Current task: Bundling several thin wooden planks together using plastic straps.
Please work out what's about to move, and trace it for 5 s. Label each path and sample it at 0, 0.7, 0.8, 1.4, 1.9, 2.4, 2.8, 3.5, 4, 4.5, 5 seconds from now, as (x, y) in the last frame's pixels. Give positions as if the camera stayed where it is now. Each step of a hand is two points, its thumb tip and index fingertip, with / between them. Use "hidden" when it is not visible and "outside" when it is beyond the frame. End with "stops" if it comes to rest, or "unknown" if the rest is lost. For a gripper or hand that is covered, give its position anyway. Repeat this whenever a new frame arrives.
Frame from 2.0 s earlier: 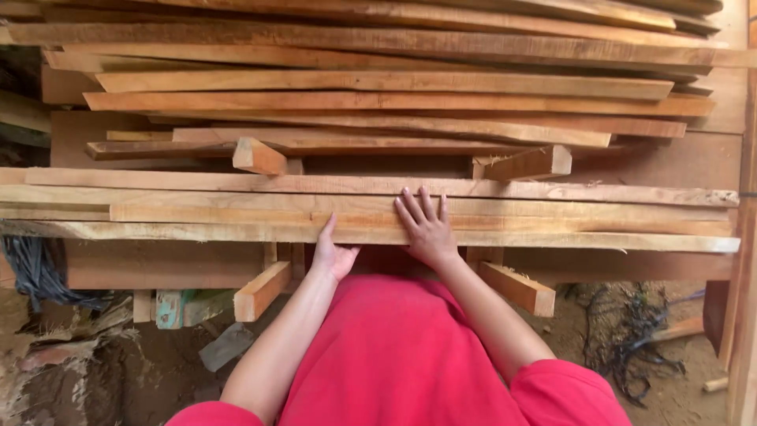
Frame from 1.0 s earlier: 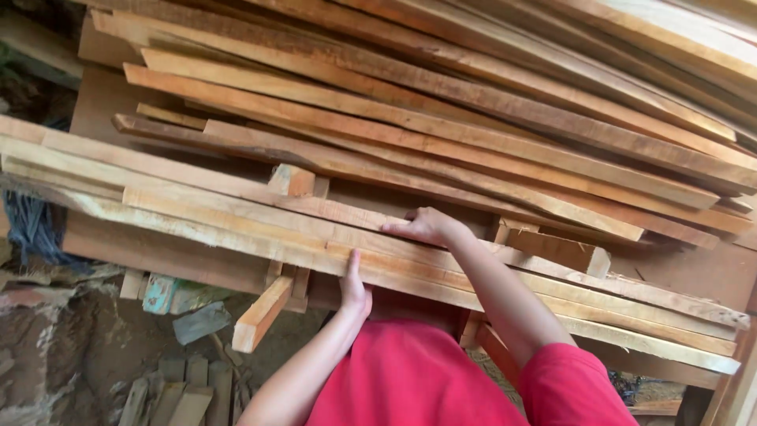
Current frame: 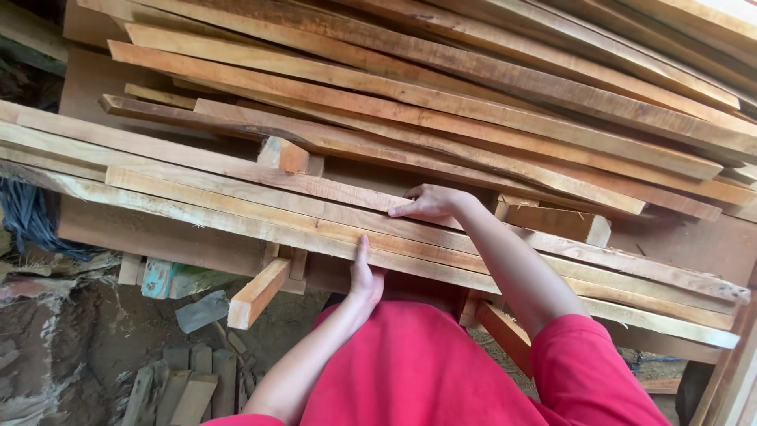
bundle of thin wooden planks: (364, 226) (377, 230) (381, 236) (380, 241) (381, 238) (381, 238) (381, 233) (377, 229) (380, 220) stops
left hand: (365, 233)/(364, 233) (361, 232)/(366, 231) (365, 236)/(363, 242) (355, 269)/(380, 227) (356, 270)/(383, 229) (381, 271)/(402, 222) (399, 278)/(405, 222) (402, 277)/(402, 219) (399, 279)/(402, 223) (400, 284)/(400, 226) (398, 274)/(388, 234)
right hand: (393, 215)/(406, 208) (400, 215)/(416, 192) (399, 245)/(421, 214) (403, 286)/(426, 244) (399, 286)/(423, 233) (413, 238)/(437, 210) (404, 206)/(428, 214) (416, 201)/(433, 202) (409, 264)/(440, 237) (405, 277)/(441, 238) (404, 276)/(442, 236)

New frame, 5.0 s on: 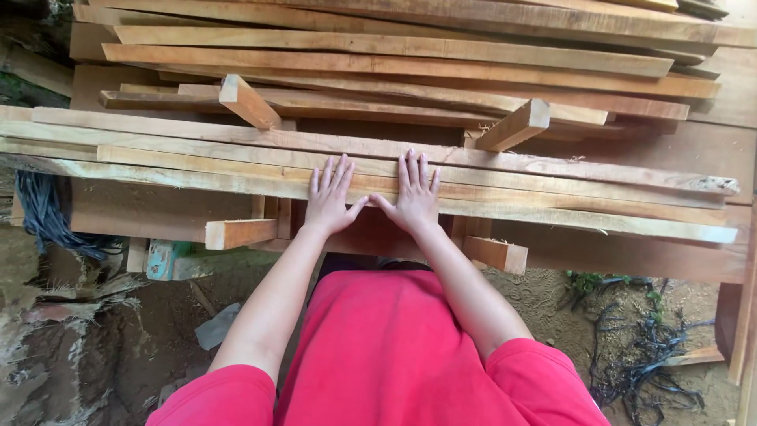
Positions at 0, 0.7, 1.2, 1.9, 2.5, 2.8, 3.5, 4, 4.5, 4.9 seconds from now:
black plastic strap: hidden hidden hidden hidden hidden hidden (98, 182) (127, 156) (207, 104) (224, 129)
left hand: (366, 201)/(352, 165) (359, 199)/(347, 165) (171, 165)/(162, 132) (143, 174)/(127, 133) (68, 205)/(45, 195) (69, 205)/(54, 200) (124, 223)/(125, 223) (146, 212)/(150, 210) (194, 181)/(202, 187) (209, 180)/(227, 173)
right hand: (371, 199)/(402, 157) (360, 196)/(389, 150) (195, 164)/(203, 132) (156, 176)/(167, 123) (45, 206)/(52, 199) (64, 211)/(77, 205) (81, 184)/(110, 185) (138, 148)/(147, 153) (204, 102)/(191, 85) (175, 87)/(213, 116)

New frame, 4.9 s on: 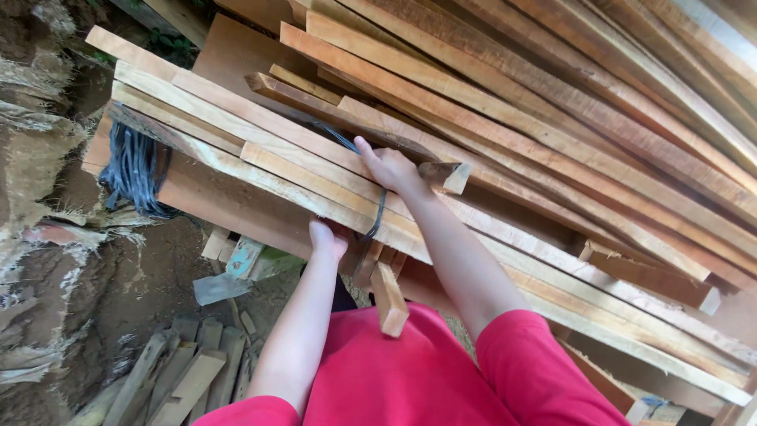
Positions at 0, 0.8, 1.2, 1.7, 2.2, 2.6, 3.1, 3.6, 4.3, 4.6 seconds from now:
black plastic strap: (383, 193) (381, 183) (388, 222) (383, 223) (391, 207) (394, 209) (391, 198) (381, 181) (373, 206) (374, 205)
left hand: (312, 204)/(328, 199) (338, 226)/(346, 219) (349, 231)/(350, 232) (338, 251)/(347, 255) (347, 258)/(352, 266) (368, 256)/(371, 266) (351, 263)/(352, 270) (351, 256)/(341, 272) (385, 175)/(380, 191) (369, 212)/(371, 199)
right hand: (358, 141)/(366, 165) (329, 140)/(356, 155) (387, 205)/(375, 178) (384, 227)/(376, 215) (388, 216)/(389, 212) (393, 216)/(394, 214) (390, 215)/(396, 215) (385, 181)/(380, 177) (379, 194)/(384, 198) (380, 188)/(388, 195)

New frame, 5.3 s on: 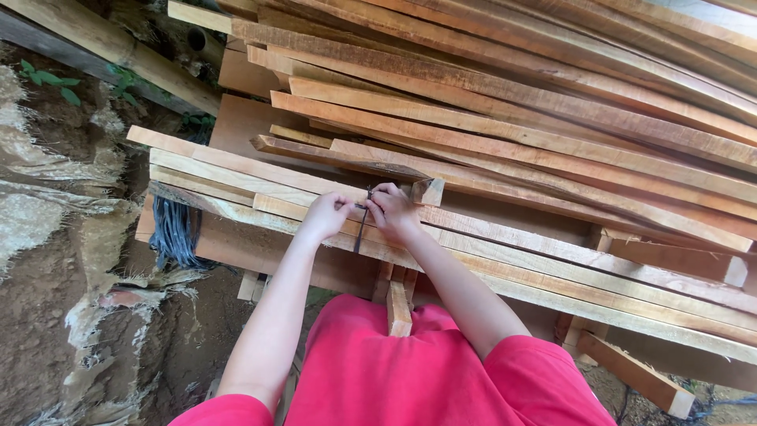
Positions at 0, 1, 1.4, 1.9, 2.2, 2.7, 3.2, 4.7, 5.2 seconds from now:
left hand: (352, 209)/(350, 205) (364, 193)/(365, 198) (370, 198)/(368, 193) (360, 200)/(360, 197) (359, 204)/(356, 198) (372, 179)/(369, 176) (352, 185)/(348, 188) (364, 193)/(362, 192) (370, 196)/(368, 194)
right hand: (366, 203)/(373, 209) (373, 186)/(374, 196) (371, 182)/(370, 192) (369, 199)/(364, 192) (370, 184)/(370, 186) (367, 193)/(367, 197) (369, 189)/(369, 198) (372, 195)/(369, 191) (375, 196)/(374, 196)

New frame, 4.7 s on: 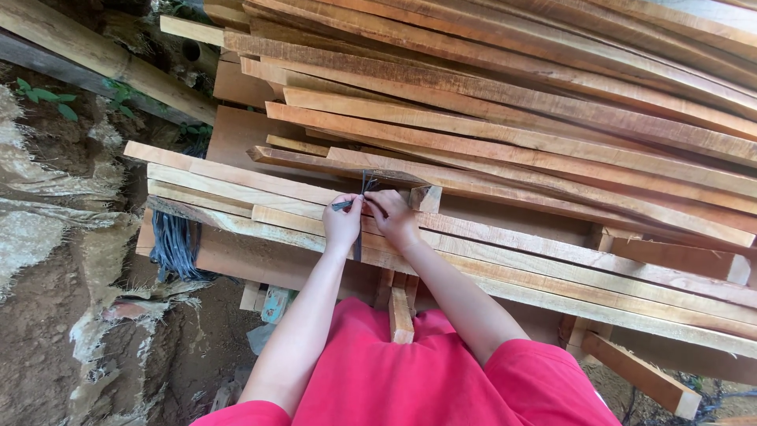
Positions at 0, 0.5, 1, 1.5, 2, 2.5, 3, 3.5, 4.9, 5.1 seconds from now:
left hand: (362, 200)/(360, 199) (368, 203)/(366, 201) (365, 198)/(361, 195) (363, 202)/(360, 199) (358, 223)/(360, 225) (360, 210)/(362, 213) (359, 180)/(366, 196) (375, 224)/(370, 231) (368, 216)/(368, 233) (377, 224)/(375, 235)
right hand: (370, 202)/(366, 199) (374, 202)/(372, 203) (368, 208)/(366, 203) (370, 199)/(364, 201) (370, 187)/(370, 192) (369, 187)/(370, 191) (371, 184)/(371, 190) (372, 183)/(373, 182) (370, 184)/(366, 193) (371, 186)/(366, 196)

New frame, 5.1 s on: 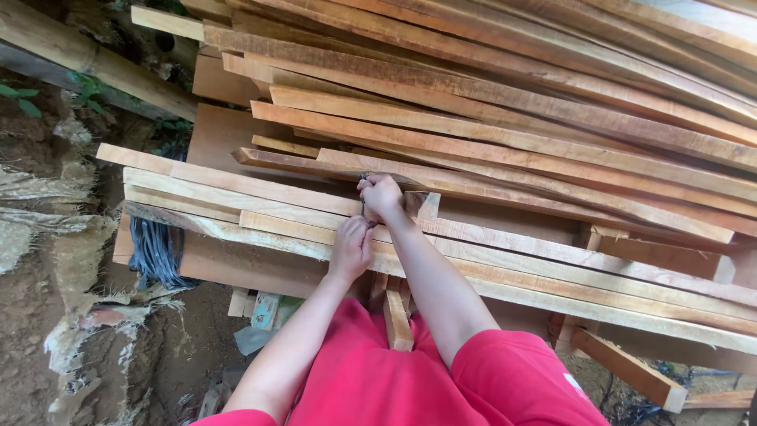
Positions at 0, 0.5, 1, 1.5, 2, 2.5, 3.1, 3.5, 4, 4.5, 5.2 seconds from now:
left hand: (373, 226)/(371, 236) (379, 228)/(373, 234) (377, 230)/(373, 232) (377, 230)/(373, 233) (378, 230)/(373, 234) (362, 219)/(364, 232) (362, 219)/(365, 237) (348, 206)/(358, 220) (353, 166)/(358, 179) (356, 196)/(359, 190) (362, 196)/(362, 194)
right hand: (362, 183)/(357, 193) (358, 193)/(362, 196) (360, 206)/(359, 200) (359, 203)/(364, 200) (363, 197)/(366, 201) (365, 196)/(367, 200) (362, 195)/(364, 197) (360, 186)/(358, 190) (358, 189)/(359, 194) (364, 191)/(361, 195) (366, 188)/(365, 193)

